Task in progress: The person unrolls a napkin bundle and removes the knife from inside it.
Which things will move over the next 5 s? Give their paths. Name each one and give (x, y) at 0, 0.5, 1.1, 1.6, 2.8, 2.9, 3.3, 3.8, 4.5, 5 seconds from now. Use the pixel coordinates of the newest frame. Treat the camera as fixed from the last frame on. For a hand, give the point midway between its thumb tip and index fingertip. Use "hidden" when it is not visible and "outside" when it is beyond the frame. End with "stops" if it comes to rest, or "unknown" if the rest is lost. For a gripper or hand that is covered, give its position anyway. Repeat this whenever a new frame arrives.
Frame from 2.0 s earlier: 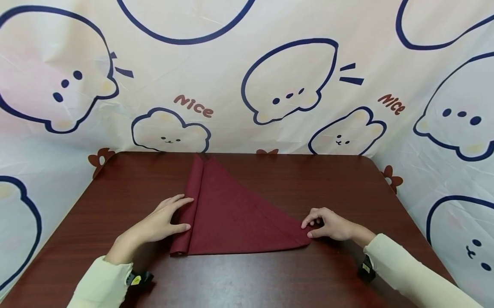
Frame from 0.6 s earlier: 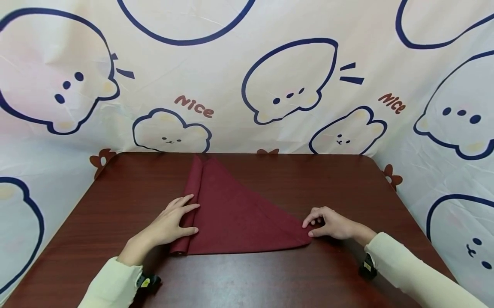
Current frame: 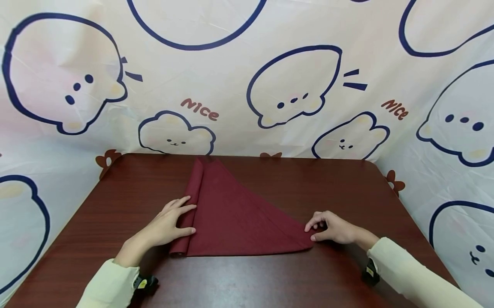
left hand: (190, 217) (187, 217) (183, 216) (174, 216) (172, 217) (172, 217) (178, 211) (187, 216) (181, 218) (177, 216)

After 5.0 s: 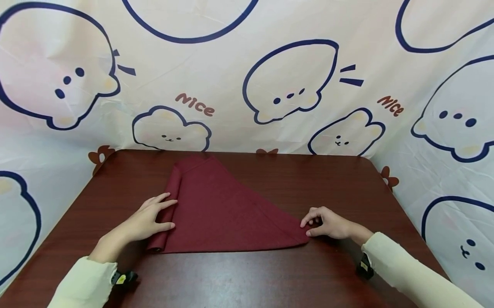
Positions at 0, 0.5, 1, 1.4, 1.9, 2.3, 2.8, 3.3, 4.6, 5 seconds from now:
left hand: (172, 213) (168, 213) (162, 213) (158, 213) (157, 213) (157, 213) (164, 214) (167, 219) (156, 218) (149, 216)

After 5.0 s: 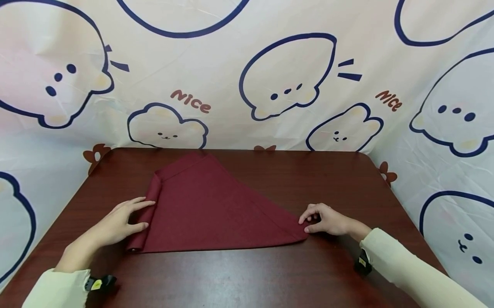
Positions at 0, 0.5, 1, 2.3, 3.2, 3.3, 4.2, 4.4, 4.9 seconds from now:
gold table knife: hidden hidden (156, 183) (155, 185) (155, 185) (155, 186) hidden hidden (146, 189)
left hand: (146, 215) (140, 216) (139, 216) (150, 224) (147, 223) (146, 223) (138, 222) (136, 221) (130, 221)

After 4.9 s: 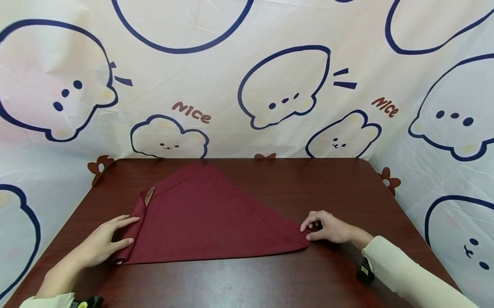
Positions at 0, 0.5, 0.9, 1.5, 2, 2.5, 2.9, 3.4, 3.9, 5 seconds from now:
gold table knife: (148, 198) (148, 198) (148, 198) (148, 197) (148, 198) (148, 198) (148, 198) (148, 198) (147, 198) (135, 206)
left hand: (133, 230) (132, 229) (133, 228) (135, 226) (139, 226) (143, 228) (143, 230) (139, 232) (134, 232) (118, 228)

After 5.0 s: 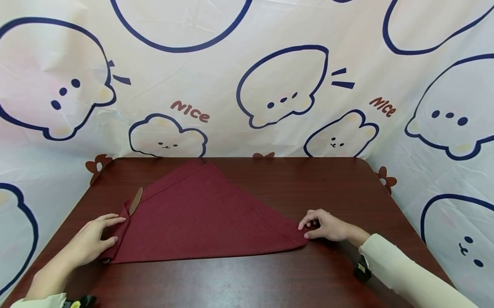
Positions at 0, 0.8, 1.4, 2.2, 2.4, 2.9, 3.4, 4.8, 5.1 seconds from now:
gold table knife: (134, 205) (133, 206) (133, 205) (133, 207) (133, 207) (132, 208) (132, 209) (121, 212) (121, 213)
left hand: (116, 227) (115, 228) (121, 224) (125, 230) (124, 230) (124, 231) (120, 230) (104, 227) (104, 226)

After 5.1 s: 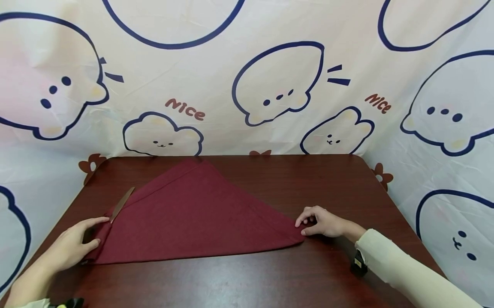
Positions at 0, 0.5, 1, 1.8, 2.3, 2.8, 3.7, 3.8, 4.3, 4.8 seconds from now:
gold table knife: (116, 213) (115, 213) (115, 213) (115, 214) (113, 215) (109, 216) (104, 215) stops
left hand: (98, 227) (102, 225) (106, 231) (103, 234) (99, 232) (93, 232) (85, 233) (86, 233) (87, 230) (89, 229)

